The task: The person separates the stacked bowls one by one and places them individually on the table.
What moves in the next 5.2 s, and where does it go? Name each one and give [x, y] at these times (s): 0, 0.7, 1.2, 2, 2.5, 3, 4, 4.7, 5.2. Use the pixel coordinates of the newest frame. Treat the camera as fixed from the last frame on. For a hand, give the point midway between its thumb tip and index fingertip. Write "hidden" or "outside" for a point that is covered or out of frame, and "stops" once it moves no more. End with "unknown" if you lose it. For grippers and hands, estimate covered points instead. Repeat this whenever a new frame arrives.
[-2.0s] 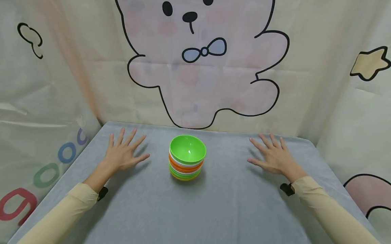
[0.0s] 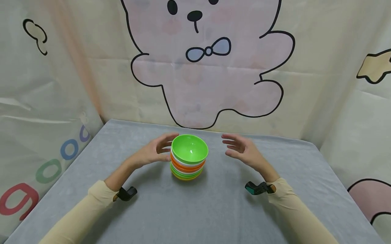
green plastic bowl: [190, 149] [190, 149] [190, 149] [190, 149] [190, 149] [190, 149] [199, 142] [222, 137] [233, 141]
left hand: [179, 146] [187, 149] stops
right hand: [227, 144] [212, 147] [204, 147] [197, 148] [194, 148] [195, 148] [205, 142] [227, 137] [239, 142]

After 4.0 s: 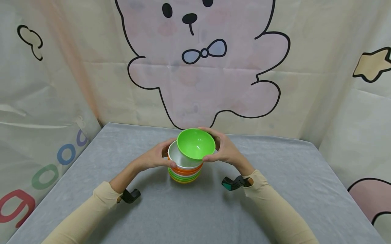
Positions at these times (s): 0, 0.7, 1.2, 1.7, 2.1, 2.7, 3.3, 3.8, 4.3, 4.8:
green plastic bowl: [196, 144] [219, 139] [230, 143] [229, 144] [226, 141] [219, 138] stops
right hand: [201, 144] [224, 138] [236, 143] [235, 144] [231, 141] [225, 137] [223, 137] [223, 139] [235, 138] [241, 138]

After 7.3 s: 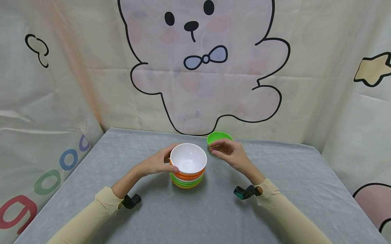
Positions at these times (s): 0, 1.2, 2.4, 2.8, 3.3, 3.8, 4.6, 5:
white plastic bowl: [189, 159] [188, 158] [189, 158] [191, 157] [200, 150] [217, 145] [234, 147] [242, 148]
right hand: [215, 151] [195, 157] [194, 157] [196, 155] [205, 149] [222, 145] [240, 147] [248, 148]

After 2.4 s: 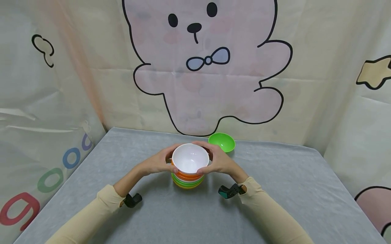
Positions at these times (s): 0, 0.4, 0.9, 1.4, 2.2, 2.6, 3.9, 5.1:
white plastic bowl: [191, 159] [193, 157] [201, 150] [219, 146] [236, 148] [243, 149] [259, 149] [255, 145]
right hand: [195, 157] [197, 155] [207, 149] [224, 145] [241, 148] [249, 149] [265, 148] [261, 144]

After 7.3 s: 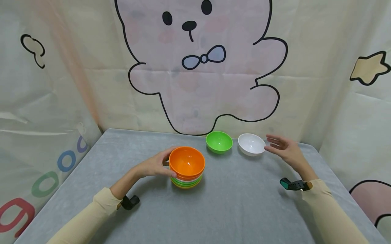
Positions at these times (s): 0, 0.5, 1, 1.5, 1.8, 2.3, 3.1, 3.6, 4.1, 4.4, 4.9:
right hand: [269, 142] [267, 146] [262, 150] [251, 152] [242, 152] [227, 153] [214, 159] [203, 159] [194, 160] [193, 160] [191, 160]

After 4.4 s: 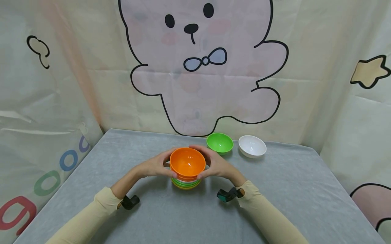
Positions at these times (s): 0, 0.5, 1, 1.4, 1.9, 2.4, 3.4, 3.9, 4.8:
orange plastic bowl: [188, 163] [188, 163] [188, 163] [190, 160] [197, 152] [211, 149] [230, 154] [244, 156] [265, 158]
right hand: [194, 160] [192, 161] [192, 161] [195, 159] [202, 152] [215, 148] [235, 153] [249, 156] [271, 159]

